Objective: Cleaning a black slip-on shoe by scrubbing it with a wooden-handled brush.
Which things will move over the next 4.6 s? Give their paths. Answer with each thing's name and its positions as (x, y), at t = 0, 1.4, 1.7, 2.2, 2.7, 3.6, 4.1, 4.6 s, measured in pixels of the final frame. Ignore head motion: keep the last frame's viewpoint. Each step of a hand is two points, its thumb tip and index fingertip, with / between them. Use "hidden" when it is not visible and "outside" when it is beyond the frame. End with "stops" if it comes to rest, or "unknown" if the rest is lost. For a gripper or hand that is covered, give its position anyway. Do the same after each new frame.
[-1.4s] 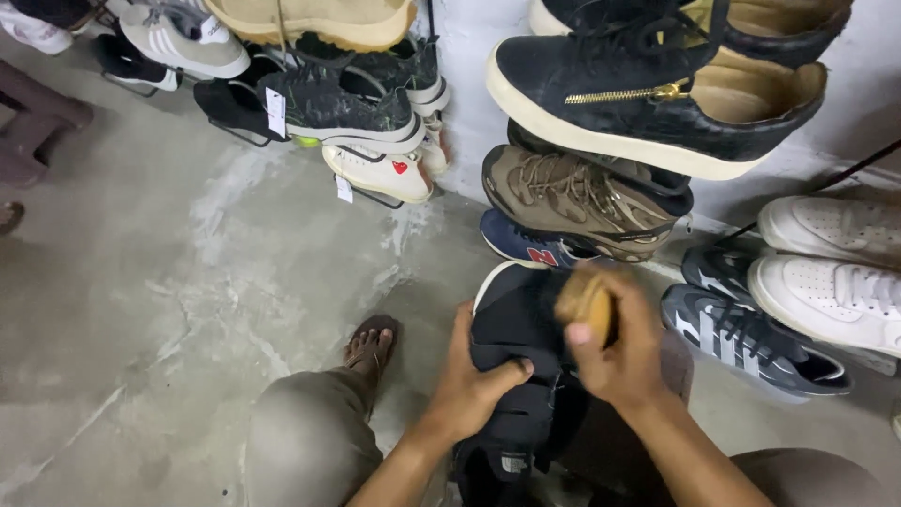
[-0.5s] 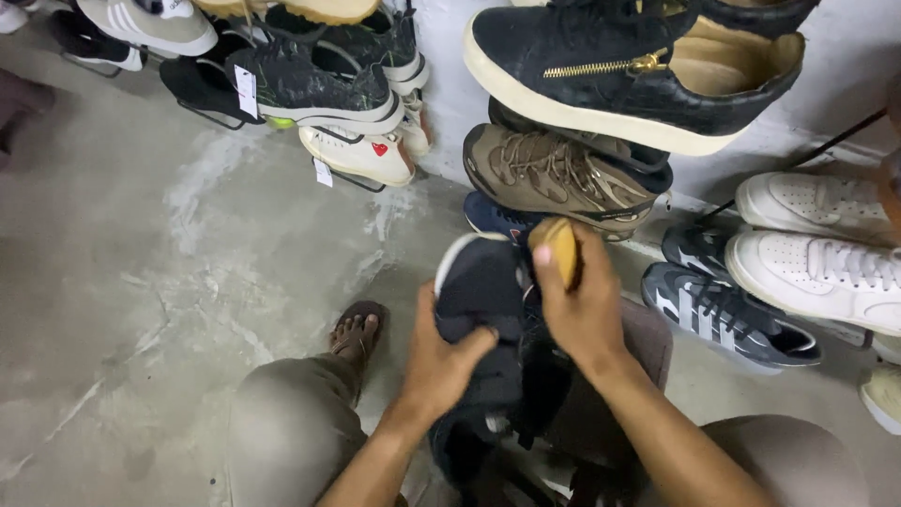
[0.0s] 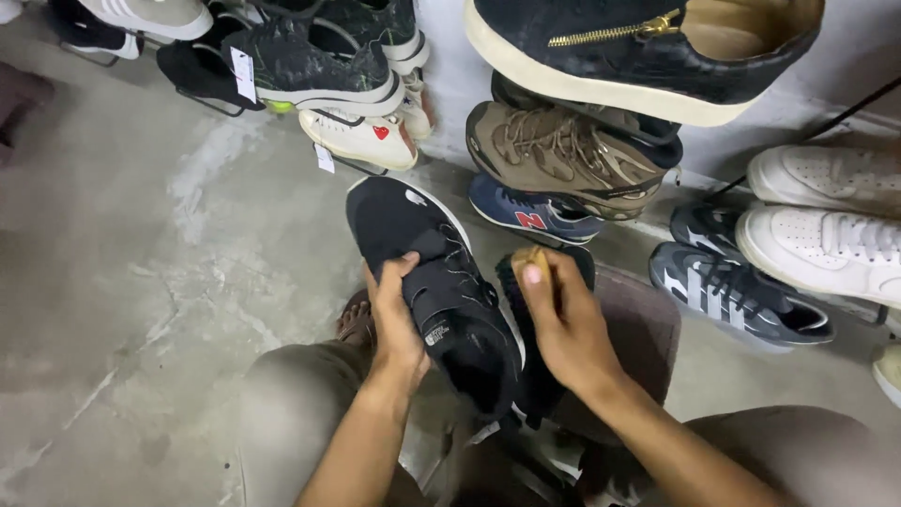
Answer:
black slip-on shoe with white sole: (438, 292) (480, 307) (481, 313) (481, 311) (483, 317) (526, 357) (532, 298) (458, 276)
wooden-handled shoe brush: (528, 275) (597, 386) (563, 418) (577, 354) (614, 329) hidden hidden (611, 377)
left hand: (418, 249)/(404, 234) (448, 276)/(458, 268) (442, 275)/(449, 277) (454, 284)/(462, 279) (465, 288)/(464, 271) (537, 385)/(523, 311) (517, 321)/(498, 275) (425, 268)/(425, 237)
right hand: (527, 267)/(527, 257) (579, 395)/(598, 348) (539, 446)/(562, 372) (562, 362)/(577, 322) (602, 328)/(623, 309) (557, 359)/(573, 297) (624, 324)/(638, 318) (516, 376)/(552, 371)

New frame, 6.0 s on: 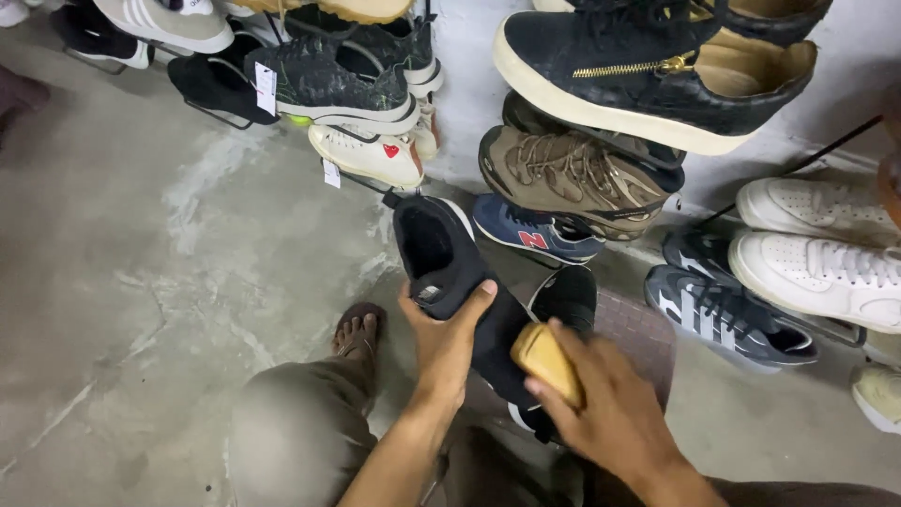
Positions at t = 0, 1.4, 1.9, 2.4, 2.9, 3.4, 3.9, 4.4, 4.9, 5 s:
black slip-on shoe with white sole: (469, 303) (507, 306) (518, 311) (522, 322) (522, 317) (530, 320) (529, 325) (534, 338) (516, 320) (510, 315)
wooden-handled shoe brush: (546, 362) (569, 323) (557, 338) (579, 303) (565, 321) (580, 297) (583, 309) (554, 326) (574, 305) (568, 320)
left hand: (488, 284)/(421, 274) (484, 288)/(468, 261) (499, 303)/(501, 279) (497, 303)/(481, 291) (502, 296)/(490, 283) (497, 292)/(491, 280) (499, 293)/(488, 287) (507, 294)/(514, 293) (475, 285)/(478, 272) (466, 279)/(476, 268)
right hand: (535, 393)/(552, 320) (565, 339)/(579, 283) (550, 360)/(565, 296) (573, 313)/(595, 266) (562, 339)/(575, 280) (567, 311)/(593, 257) (580, 325)/(598, 271) (547, 351)/(565, 286) (569, 315)/(593, 270) (564, 335)/(577, 280)

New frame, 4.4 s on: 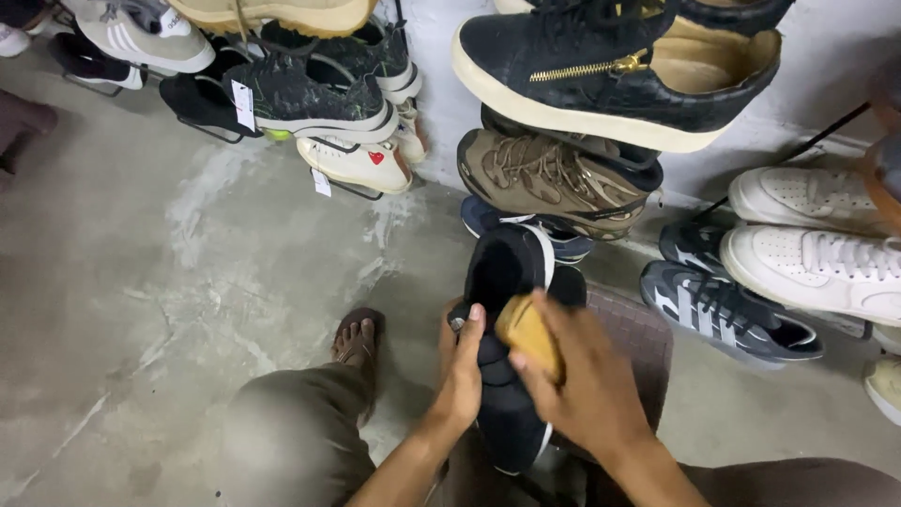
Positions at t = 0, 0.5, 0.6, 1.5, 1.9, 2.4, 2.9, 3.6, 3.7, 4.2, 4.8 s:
black slip-on shoe with white sole: (504, 349) (487, 331) (480, 327) (491, 317) (464, 292) (446, 284) (453, 289) (454, 287) (453, 289) (461, 295) (481, 305)
wooden-handled shoe brush: (528, 335) (547, 313) (539, 330) (545, 323) (531, 344) (526, 335) (529, 351) (493, 408) (527, 353) (529, 363) (527, 363)
left hand: (473, 307)/(486, 303) (439, 298)/(451, 282) (431, 293)/(449, 278) (496, 313)/(455, 266) (467, 296)/(436, 255) (440, 286)/(419, 233) (432, 286)/(449, 257) (442, 291)/(442, 258) (446, 290)/(441, 258) (450, 295)/(443, 258) (464, 306)/(469, 274)
right hand: (519, 362)/(537, 295) (537, 326)/(566, 277) (529, 347)/(548, 288) (552, 335)/(556, 288) (525, 366)/(534, 302) (516, 352)/(542, 292) (516, 381)/(546, 310) (486, 425)/(500, 362) (512, 381)/(539, 315) (516, 389)/(539, 315) (514, 389)/(535, 320)

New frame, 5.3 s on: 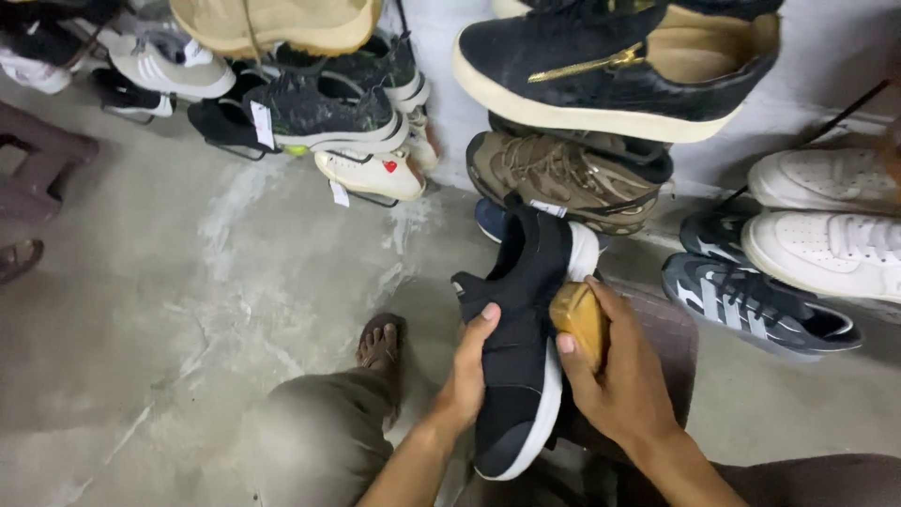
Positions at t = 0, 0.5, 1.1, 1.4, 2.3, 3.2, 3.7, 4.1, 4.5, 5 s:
wooden-handled shoe brush: (577, 324) (574, 327) (595, 303) (589, 314) (604, 295) (575, 324) (591, 299) (603, 296) (583, 314) (590, 311)
left hand: (492, 304)/(503, 282) (518, 320)/(510, 287) (515, 314)/(503, 278) (520, 325)/(503, 281) (519, 316)/(506, 279) (521, 323)/(499, 279) (526, 319)/(498, 280) (520, 315)/(505, 282) (466, 308)/(507, 297) (484, 307)/(478, 298)
right hand: (568, 342)/(596, 282) (561, 349)/(581, 286) (580, 319)/(613, 266) (573, 329)/(597, 272) (591, 310)/(626, 258) (563, 347)/(590, 283) (581, 309)/(607, 251) (597, 305)/(624, 253) (588, 328)/(594, 275) (577, 327)/(597, 268)

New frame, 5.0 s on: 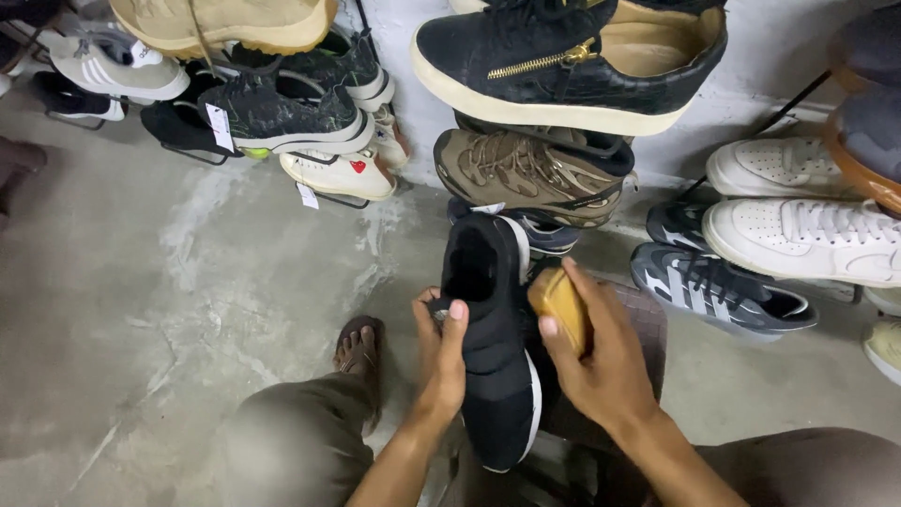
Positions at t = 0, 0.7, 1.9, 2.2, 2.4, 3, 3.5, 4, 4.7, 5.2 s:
black slip-on shoe with white sole: (491, 338) (491, 335) (494, 340) (490, 337) (489, 336) (482, 339) (498, 351) (469, 331) (464, 339) (480, 340)
wooden-handled shoe brush: (559, 306) (540, 311) (532, 310) (521, 341) (555, 298) (523, 346) (553, 317) (533, 355) (532, 354) (547, 328)
left hand: (455, 306)/(450, 297) (446, 298)/(444, 300) (454, 305)/(450, 303) (445, 302)/(452, 299) (433, 296)/(454, 297) (421, 287)/(471, 277) (494, 341)/(501, 314) (455, 335)/(463, 322) (435, 353)/(448, 344) (463, 343)/(481, 335)
right hand: (547, 322)/(565, 262) (529, 327)/(548, 267) (524, 327)/(537, 269) (508, 363)/(516, 297) (549, 308)/(563, 259) (511, 371)/(510, 303) (551, 322)/(551, 277) (523, 385)/(517, 316) (519, 378)/(530, 314) (534, 344)/(546, 285)

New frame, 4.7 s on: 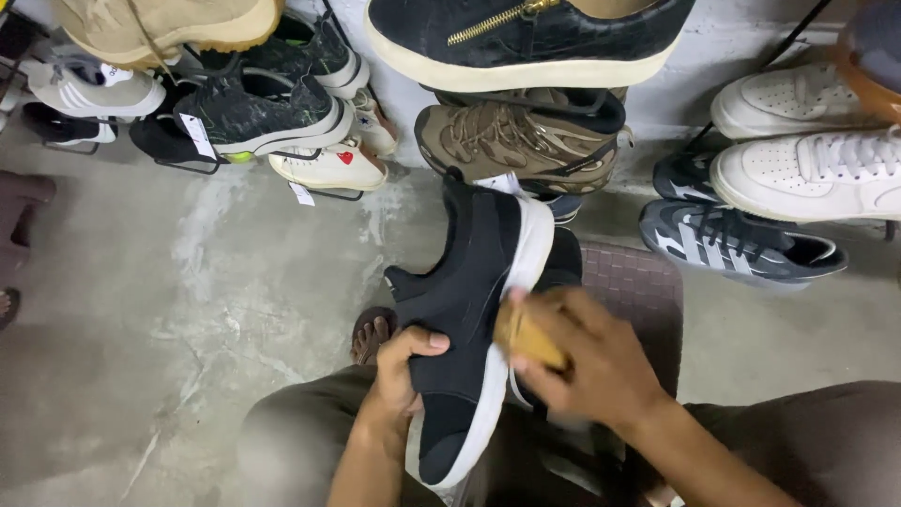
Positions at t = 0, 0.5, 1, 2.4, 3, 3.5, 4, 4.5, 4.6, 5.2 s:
black slip-on shoe with white sole: (465, 324) (479, 324) (509, 332) (507, 336) (494, 320) (479, 320) (467, 321) (469, 323) (473, 322) (492, 329)
wooden-handled shoe brush: (528, 335) (543, 306) (551, 298) (543, 303) (566, 276) (531, 324) (544, 290) (545, 316) (531, 352) (573, 274)
left hand: (436, 341)/(449, 331) (462, 329)/(481, 318) (492, 312)/(477, 273) (505, 318)/(480, 269) (488, 308)/(478, 268) (448, 313)/(456, 297) (434, 305)/(445, 296) (437, 307)/(448, 300) (436, 315)/(450, 308) (469, 322)/(477, 302)
right hand: (517, 362)/(521, 294) (530, 324)/(539, 260) (536, 325)/(550, 252) (534, 326)/(538, 258) (563, 288)/(565, 231) (525, 349)/(514, 279) (535, 312)/(539, 251) (537, 346)/(540, 275) (520, 385)/(515, 311) (559, 291)/(581, 231)

